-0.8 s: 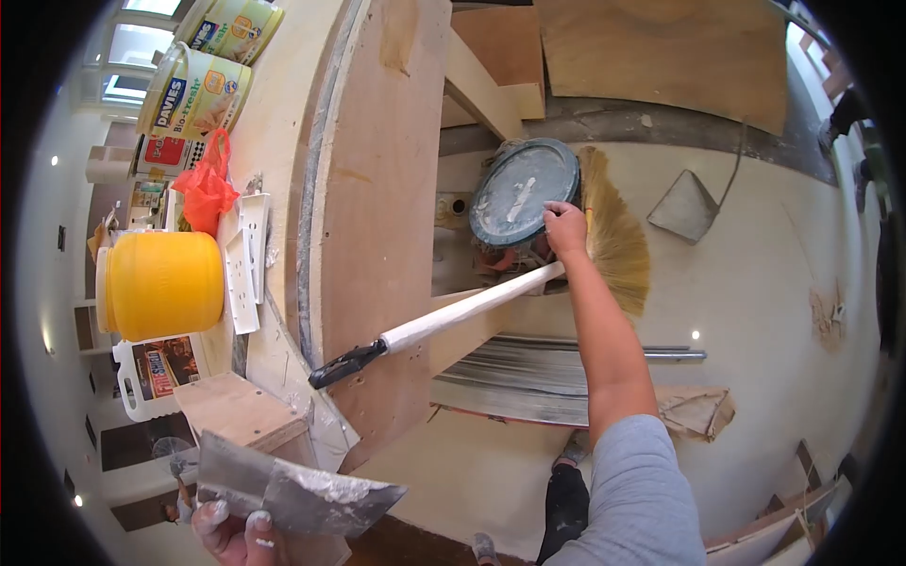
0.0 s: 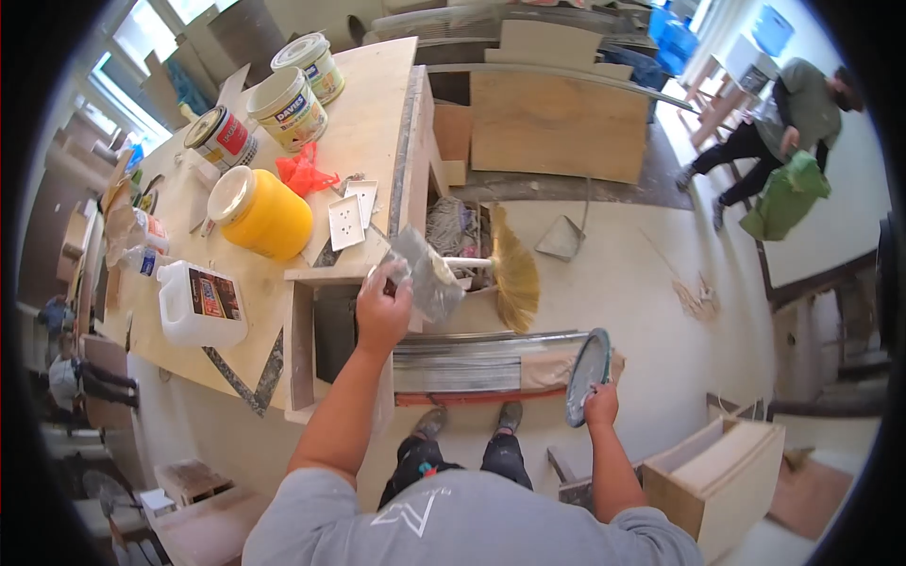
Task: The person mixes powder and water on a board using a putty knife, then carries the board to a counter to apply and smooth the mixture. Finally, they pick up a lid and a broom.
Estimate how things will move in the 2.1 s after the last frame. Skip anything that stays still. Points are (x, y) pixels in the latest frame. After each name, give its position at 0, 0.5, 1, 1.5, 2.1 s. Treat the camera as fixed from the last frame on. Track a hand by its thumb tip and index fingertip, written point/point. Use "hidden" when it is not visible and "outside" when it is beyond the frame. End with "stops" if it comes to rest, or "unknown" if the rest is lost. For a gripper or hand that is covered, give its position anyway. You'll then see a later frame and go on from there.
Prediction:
round blue-green bucket lid: (587, 376) outside outside hidden hidden
wide metal putty knife: (423, 275) (434, 286) outside outside outside
left hand: (406, 282)/(399, 266) (412, 283)/(407, 265) outside outside outside
right hand: (595, 394)/(595, 386) outside outside unknown

